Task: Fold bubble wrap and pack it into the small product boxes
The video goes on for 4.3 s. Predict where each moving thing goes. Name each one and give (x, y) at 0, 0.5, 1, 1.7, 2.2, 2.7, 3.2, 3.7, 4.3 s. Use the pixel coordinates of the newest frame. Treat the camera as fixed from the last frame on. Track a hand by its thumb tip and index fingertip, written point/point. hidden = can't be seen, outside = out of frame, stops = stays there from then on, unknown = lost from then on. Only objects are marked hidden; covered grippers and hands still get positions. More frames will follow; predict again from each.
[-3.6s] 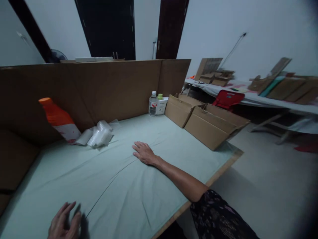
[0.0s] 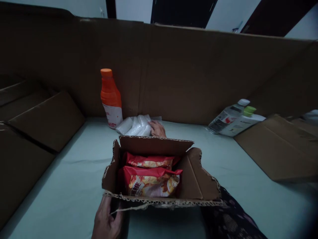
cardboard box with red snack packs: (159, 176) (153, 171) (154, 180) (156, 205) stops
bubble wrap strip: (145, 129) (164, 127) (207, 189) (235, 227) outside outside outside outside outside
left hand: (121, 201)/(119, 196) (123, 200)/(121, 190) unknown
right hand: (150, 128)/(148, 123) (174, 128)/(170, 128) (215, 189)/(212, 186) outside/(252, 227) outside outside outside (214, 188)/(208, 180) outside/(197, 229)

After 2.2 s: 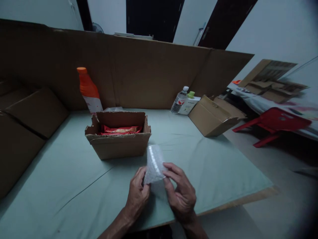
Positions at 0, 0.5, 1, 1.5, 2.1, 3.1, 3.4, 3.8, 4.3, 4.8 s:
bubble wrap strip: (155, 167) (151, 204) (151, 203) (153, 193) (152, 192) (130, 188) (126, 182) (114, 185) (99, 183) (92, 181)
left hand: (150, 181)/(154, 172) (151, 183)/(152, 180) (150, 191)/(152, 181) (147, 189)/(140, 172) (147, 195)/(148, 189) (105, 186)/(112, 182) (97, 180)/(104, 167) (77, 180)/(84, 172) (100, 189)/(104, 179) (113, 210)/(110, 185)
right hand: (167, 180)/(161, 174) (170, 161)/(166, 156) (161, 171)/(157, 168) (164, 139)/(162, 137) (160, 169)/(155, 163) (155, 183)/(151, 165) (148, 183)/(147, 164) (142, 187)/(141, 169) (129, 205)/(130, 177) (115, 205)/(116, 176)

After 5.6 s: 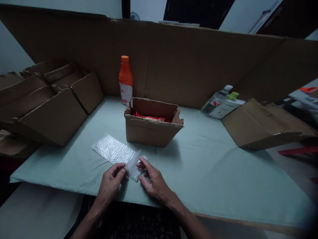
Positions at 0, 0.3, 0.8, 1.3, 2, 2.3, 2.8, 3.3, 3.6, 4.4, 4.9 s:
bubble wrap strip: (120, 155) (121, 155) (119, 155) (118, 155) (115, 153) (112, 152) (112, 153) (116, 152) (117, 153) (117, 156) (121, 161)
left hand: (127, 168)/(127, 167) (130, 172)/(130, 168) (128, 169)/(128, 167) (122, 170)/(122, 164) (133, 173)/(132, 168) (128, 168)/(129, 166) (126, 168)/(129, 168) (124, 172)/(126, 170) (118, 166)/(119, 164) (116, 167)/(115, 161) (115, 168)/(117, 163)
right hand: (140, 177)/(137, 158) (140, 177)/(133, 165) (138, 181)/(131, 171) (144, 174)/(135, 166) (139, 168)/(132, 167) (133, 164)/(128, 162) (137, 162)/(130, 159) (133, 165)/(129, 164) (132, 162)/(128, 156) (127, 168)/(123, 160) (131, 173)/(127, 161)

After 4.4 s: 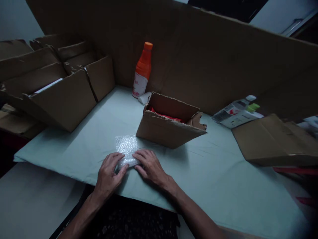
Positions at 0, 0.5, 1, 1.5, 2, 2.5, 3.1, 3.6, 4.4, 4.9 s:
bubble wrap strip: (127, 151) (130, 157) (129, 162) (129, 159) (127, 161) (128, 159) (132, 165) (141, 171) (151, 176) (160, 174)
left hand: (125, 163)/(125, 156) (124, 164)/(126, 159) (124, 170)/(126, 161) (123, 162)/(124, 155) (121, 160)/(121, 155) (122, 156)/(123, 151) (124, 164)/(127, 156) (133, 165)/(129, 149) (145, 170)/(146, 157) (149, 149)/(153, 138)
right hand: (136, 166)/(132, 156) (140, 171)/(136, 159) (137, 170)/(135, 164) (134, 168)/(131, 158) (132, 164)/(131, 156) (134, 162)/(131, 155) (136, 170)/(134, 153) (142, 173)/(141, 167) (147, 178)/(151, 174) (157, 173)/(162, 174)

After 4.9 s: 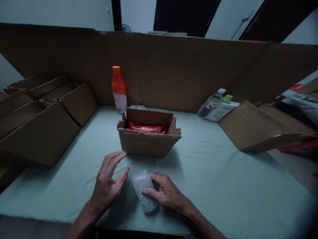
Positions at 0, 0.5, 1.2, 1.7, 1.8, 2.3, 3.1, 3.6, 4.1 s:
cardboard box with red snack packs: (148, 133) (148, 137) (147, 135) (148, 132) (147, 131) (154, 125) (134, 134) (97, 124) (91, 106)
bubble wrap strip: (145, 191) (197, 110) (142, 139) (145, 137) (150, 137) stops
left hand: (126, 167)/(128, 155) (126, 149)/(132, 147) (126, 148)/(133, 145) (123, 146)/(125, 137) (119, 146)/(113, 132) (137, 141)/(131, 129) (117, 160)/(108, 146) (99, 154)/(83, 143) (103, 130)/(91, 122)
right hand: (142, 191)/(148, 191) (191, 119)/(191, 112) (150, 140)/(150, 144) (155, 137)/(152, 139) (170, 132)/(166, 129) (170, 142)/(172, 134) (152, 141)/(154, 133) (117, 126)/(119, 114) (106, 133)/(104, 122)

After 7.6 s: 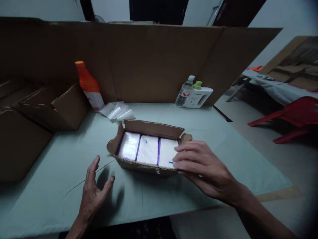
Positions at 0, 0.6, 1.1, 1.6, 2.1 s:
cardboard box with tissue packs: (148, 149) (144, 148) (143, 137) (152, 147) (147, 137)
bubble wrap piece: (108, 110) (108, 110) (108, 110) (109, 110) (93, 140)
left hand: (110, 175)/(100, 157) (116, 167)/(112, 157) (105, 149)/(108, 142) (112, 117)/(114, 114) (83, 146)/(84, 147)
right hand: (184, 170)/(175, 168) (158, 164)/(157, 157) (153, 150)/(153, 144) (154, 150)/(154, 148) (153, 150)/(153, 144)

